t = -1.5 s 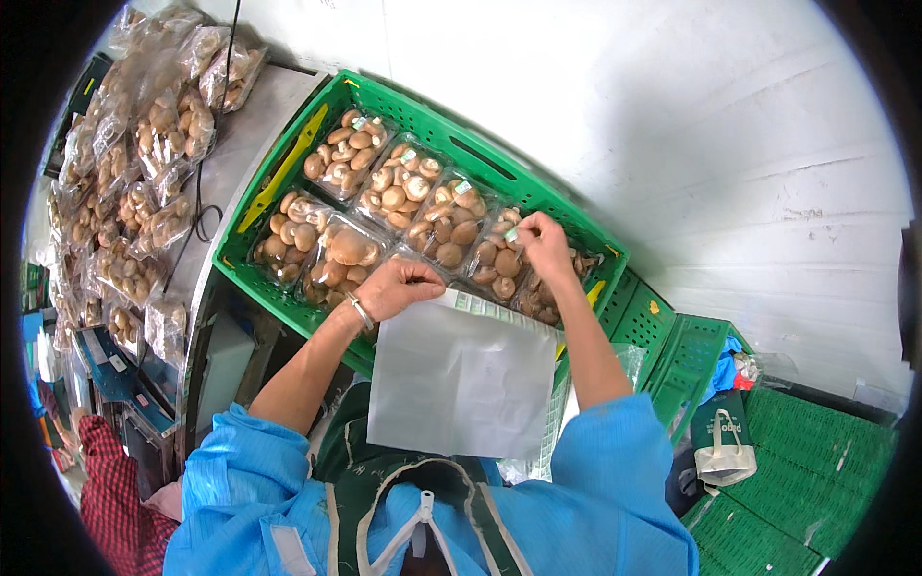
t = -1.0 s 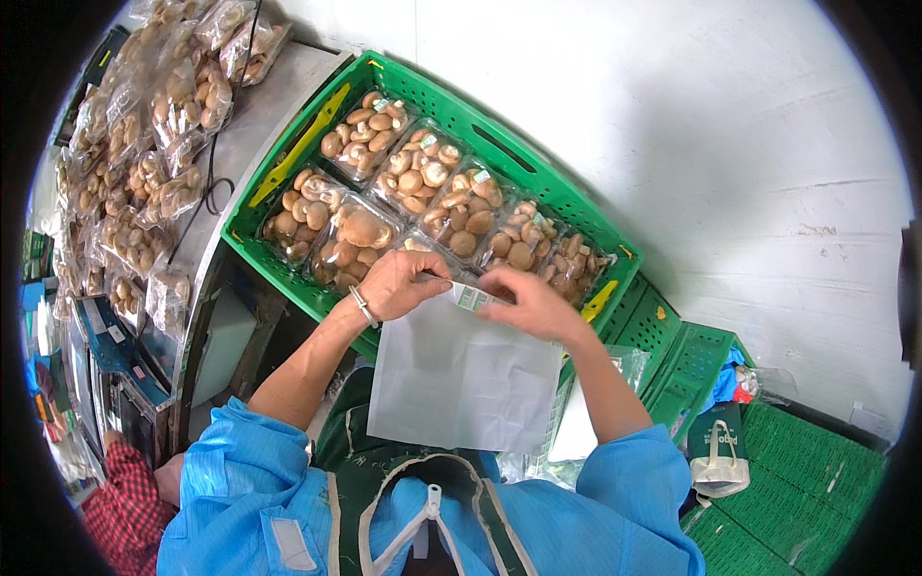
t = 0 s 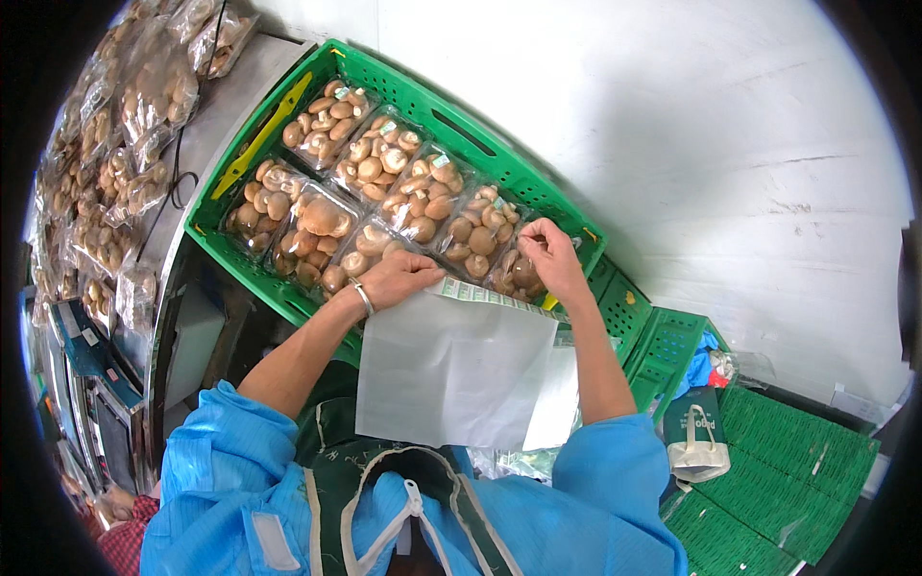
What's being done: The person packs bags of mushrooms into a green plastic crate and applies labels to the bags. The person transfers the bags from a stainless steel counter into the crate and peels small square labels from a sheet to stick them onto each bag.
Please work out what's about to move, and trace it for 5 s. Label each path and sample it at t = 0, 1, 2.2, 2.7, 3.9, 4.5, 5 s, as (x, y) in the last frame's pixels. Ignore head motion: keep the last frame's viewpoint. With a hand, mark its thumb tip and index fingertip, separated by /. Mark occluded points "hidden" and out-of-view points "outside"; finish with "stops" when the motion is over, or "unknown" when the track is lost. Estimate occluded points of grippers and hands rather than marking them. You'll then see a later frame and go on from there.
white label backing sheet: (455, 366) (462, 369) (439, 349) (380, 365) (252, 322) (248, 310) (275, 336)
small green and white label: (519, 239) (548, 244) hidden hidden hidden hidden hidden
small green and white label: hidden hidden (412, 290) (352, 307) (303, 170) (276, 178) (276, 178)
small green and white label: hidden hidden hidden hidden (249, 259) (248, 249) (351, 214)
left hand: (440, 277)/(431, 292) (448, 296)/(448, 289) (390, 297)/(386, 302) (339, 309)/(335, 307) (228, 272)/(228, 272) (240, 256)/(239, 256) (249, 289)/(247, 287)
right hand: (512, 251)/(511, 246) (557, 240)/(557, 233) (543, 263)/(546, 265) (475, 250)/(482, 241) (301, 181)/(311, 176) (252, 244)/(250, 240) (352, 210)/(359, 204)

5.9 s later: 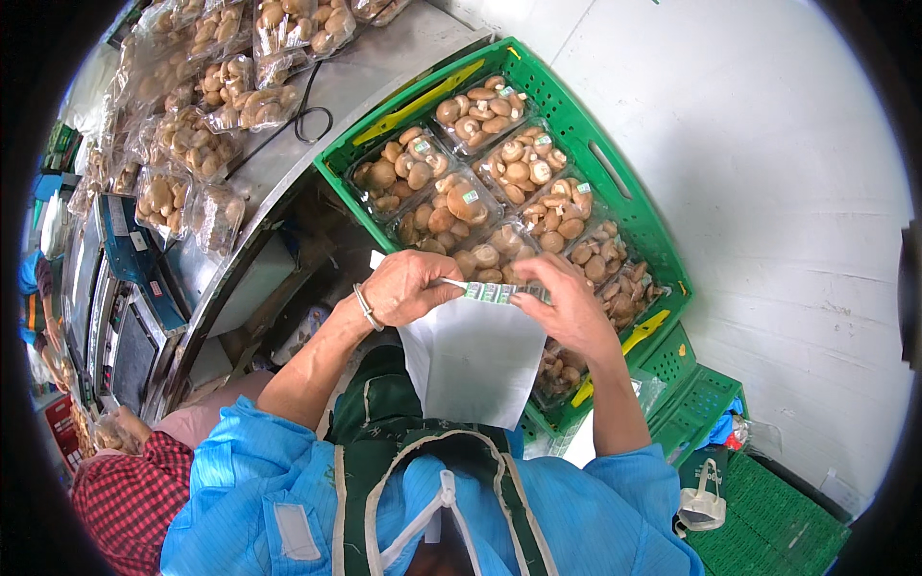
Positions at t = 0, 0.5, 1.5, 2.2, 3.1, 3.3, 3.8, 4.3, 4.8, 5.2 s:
white label backing sheet: (473, 353) (432, 360) (425, 365) (444, 362) (494, 360) (567, 382) (609, 402) (616, 408) (624, 414) (624, 414)
clear pack of mushrooms: (163, 200) (163, 200) (163, 200) (163, 200) (163, 200) (163, 200) (163, 200) (177, 194) (161, 221) (475, 95)
clear pack of mushrooms: (217, 219) (217, 219) (217, 219) (217, 219) (217, 219) (217, 219) (217, 219) (217, 219) (276, 188) (561, 159)
small green and white label: (474, 291) (461, 301) (520, 251) (520, 251) (520, 251) hidden hidden hidden hidden hidden
small green and white label: (490, 292) (516, 294) (551, 295) hidden (572, 307) hidden hidden hidden hidden hidden
small green and white label: hidden hidden (459, 324) (508, 326) (600, 351) hidden hidden hidden hidden hidden
left hand: (458, 295)/(454, 287) (455, 290)/(441, 298) (418, 309)/(406, 314) (467, 307)/(446, 310) (542, 318)/(528, 317) (641, 357)/(631, 347) (388, 185)/(373, 149) (176, 207)/(191, 210) (152, 243)/(169, 228) (452, 109)/(449, 67)
right hand: (520, 289)/(526, 277) (479, 313)/(475, 307) (553, 297)/(556, 287) (516, 324)/(517, 315) (612, 344)/(610, 328) (624, 420)/(627, 408) (667, 425)/(667, 430) (252, 174)/(277, 167) (303, 208)/(323, 185) (521, 176)/(561, 162)

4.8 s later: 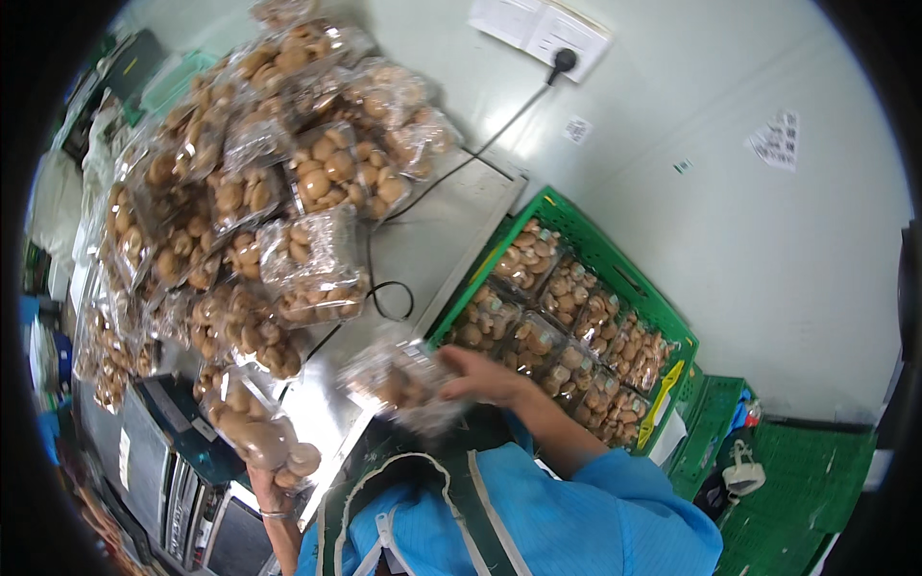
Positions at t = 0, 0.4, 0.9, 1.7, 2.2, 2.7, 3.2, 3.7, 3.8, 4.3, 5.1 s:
clear pack of mushrooms: (259, 428) (535, 257) (541, 238) (532, 247) stops
clear pack of mushrooms: (401, 382) (603, 293) (580, 278) (573, 283) stops
clear pack of mushrooms: (307, 248) (307, 248) (307, 248) (307, 248) (499, 268) (617, 312) (615, 314) stops
clear pack of mushrooms: (264, 334) (264, 334) (264, 334) (254, 363) (274, 365) (327, 287) (637, 350) (636, 346) (640, 353) (637, 350) (632, 345)
clear pack of mushrooms: (320, 297) (320, 297) (320, 297) (320, 297) (320, 297) (320, 297) (320, 297) (320, 297) (320, 297) (318, 297) (666, 370)
clear pack of mushrooms: hidden hidden hidden (218, 326) (218, 326) (218, 326) (218, 326) (218, 326) (218, 326) (226, 323) (212, 391)
left hand: (263, 454)/(259, 426) (525, 276)/(503, 228) (548, 288)/(559, 248) (289, 360)/(242, 344) (256, 383)/(230, 371) (290, 263)/(289, 239) (602, 343)/(618, 311) (551, 346)/(563, 316) (459, 333)/(455, 307) (209, 330)/(209, 328) (189, 344)/(194, 340)
right hand: (443, 397)/(427, 361) (576, 310)/(601, 291) (557, 299)/(600, 280) (407, 234)/(399, 234) (539, 298)/(533, 280) (580, 340)/(606, 317) (659, 357)/(652, 349) (647, 342)/(654, 341) (654, 329)/(669, 327) (347, 300)/(343, 295) (639, 385)/(653, 387)

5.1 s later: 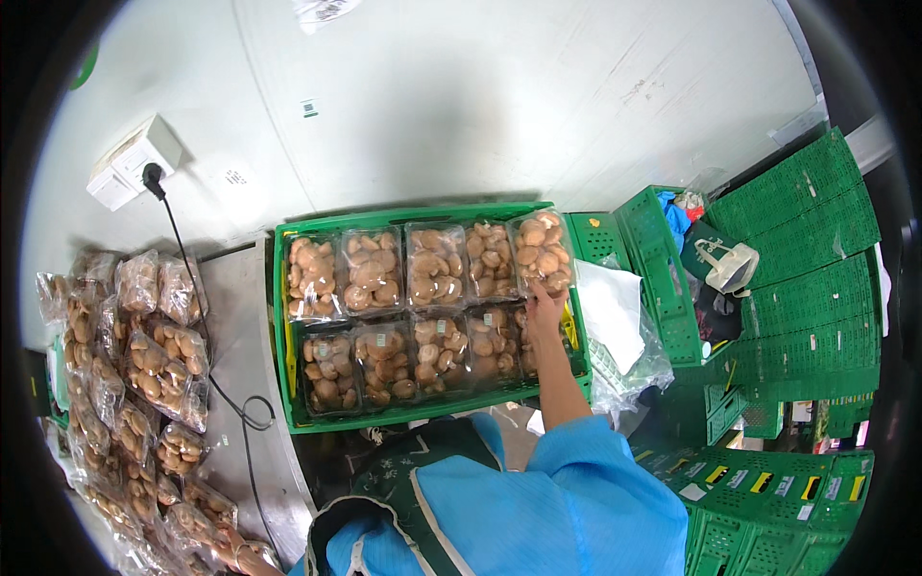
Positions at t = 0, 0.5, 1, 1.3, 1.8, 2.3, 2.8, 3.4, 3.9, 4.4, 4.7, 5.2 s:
clear pack of mushrooms: (542, 252) (532, 252) (521, 256) (524, 263) (522, 251) stops
clear pack of mushrooms: (248, 554) (293, 409) (320, 364) (339, 335) (347, 355) (356, 375) (347, 361) hidden hidden (318, 366) stops
clear pack of mushrooms: (180, 449) (180, 449) (180, 449) (180, 449) (180, 449) (180, 449) (180, 449) (180, 449) (187, 439) (354, 355) (375, 354) (375, 354)
clear pack of mushrooms: (248, 556) (248, 556) (248, 556) (248, 556) (248, 556) (248, 556) (248, 556) (248, 556) (246, 542) (253, 554) (196, 500) (447, 342)
left hand: (209, 536)/(212, 530) (291, 464)/(267, 439) (482, 283)/(475, 248) (480, 286)/(471, 247) (474, 284)/(465, 246) (342, 384)/(315, 358) (335, 442)/(300, 420) (240, 496)/(216, 513) (245, 539)/(241, 548) (241, 557)/(234, 564) (177, 521)/(175, 508) (414, 369)/(394, 327)
right hand: (532, 285)/(554, 273) (524, 281)/(529, 275) (510, 289)/(516, 282) (519, 300)/(516, 299) (499, 249)/(514, 221) (449, 299)/(453, 285) (355, 352)/(357, 332) (229, 412)/(222, 399) (207, 460)/(190, 440) (395, 376)/(388, 341) (397, 375)/(396, 354) (462, 334)/(461, 316)

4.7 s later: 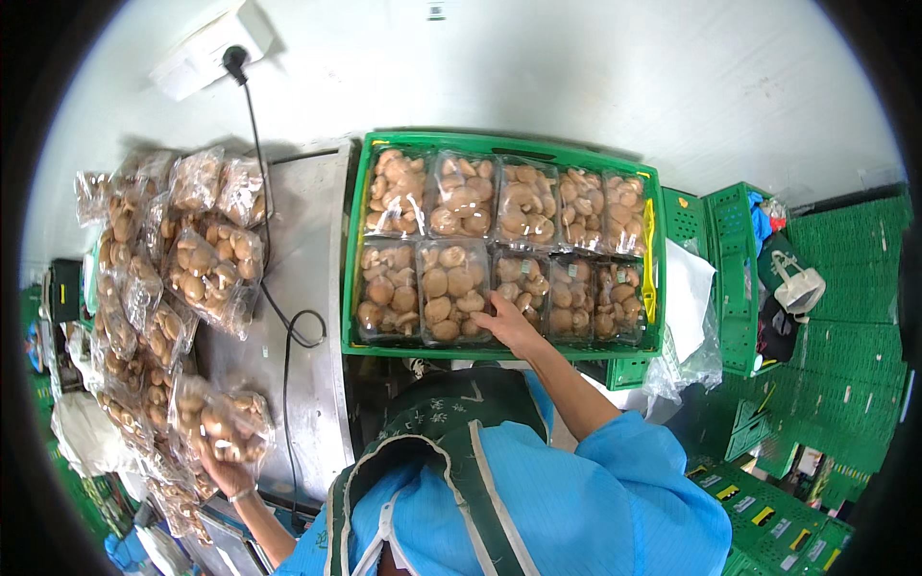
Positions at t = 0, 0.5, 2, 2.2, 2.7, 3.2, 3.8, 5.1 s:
white label backing sheet: (687, 295) (687, 295) (687, 295) (687, 295) (687, 295) (687, 295) (687, 295) (652, 307)
clear pack of mushrooms: (223, 420) (535, 293) (524, 305) stops
clear pack of mushrooms: (202, 274) (202, 274) (275, 290) (581, 293) (579, 297) (577, 301) (573, 304) (580, 313)
clear pack of mushrooms: hidden hidden (250, 391) (288, 351) (623, 282) (640, 311) (627, 312) (642, 314)
left hand: (198, 442)/(198, 427) (495, 315)/(483, 266) (255, 414)/(243, 408) (281, 389)/(270, 355) (613, 306)/(597, 268) (574, 356)/(603, 321) (563, 358)/(591, 330) (569, 381)/(573, 356)
right hand: (475, 317)/(475, 295) (554, 288)/(552, 269) (287, 265)/(293, 242) (610, 276)/(598, 266) (615, 293)/(605, 286) (650, 318)/(652, 306) (600, 304)/(621, 275) (695, 323)/(706, 320)

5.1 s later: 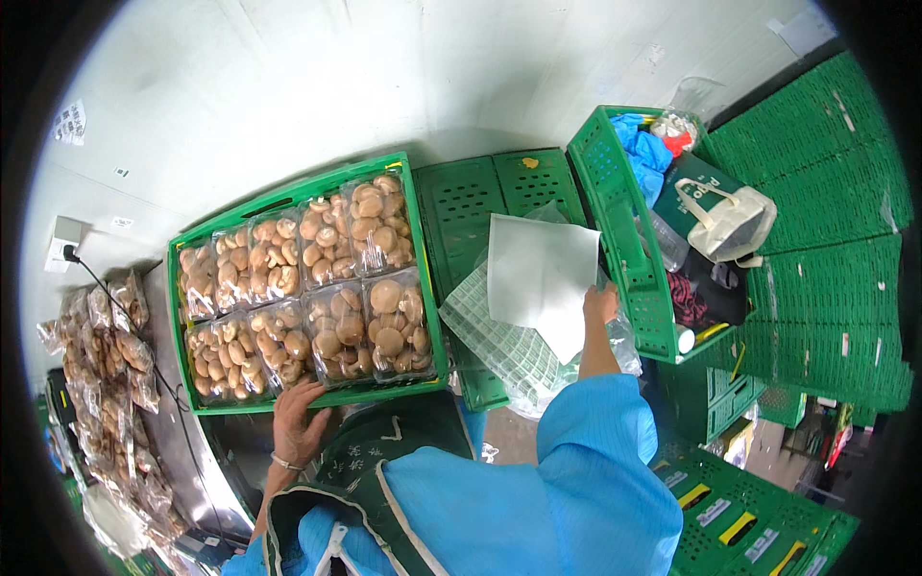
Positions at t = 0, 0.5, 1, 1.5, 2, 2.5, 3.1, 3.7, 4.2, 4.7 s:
white label backing sheet: (543, 281) (540, 285) (502, 245) (260, 386) (208, 439) (226, 468) (231, 465) (225, 469) (220, 459) (233, 442)
small green and white label: hidden hidden hidden (110, 462) (128, 509) (141, 495) (141, 436) (186, 262) stops
small green and white label: hidden hidden hidden (119, 428) (127, 493) (140, 486) hidden hidden (226, 246) (182, 266)
left hand: (326, 416)/(320, 391) (330, 422)/(318, 396) (338, 332)/(316, 273) (176, 424)/(175, 418) (161, 480)/(157, 474) (168, 471)/(169, 466) (177, 417)/(179, 418) (190, 429)/(193, 429) (187, 421)/(190, 422) (188, 401)/(190, 403)
right hand: (590, 289)/(608, 281) (589, 244)/(590, 236) (584, 251)/(574, 238) (156, 421)/(106, 383) (149, 437)/(152, 434) (170, 437)/(173, 435) (172, 401)/(170, 402) (206, 247)/(210, 240) (240, 230)/(236, 228) (207, 357)/(201, 357)

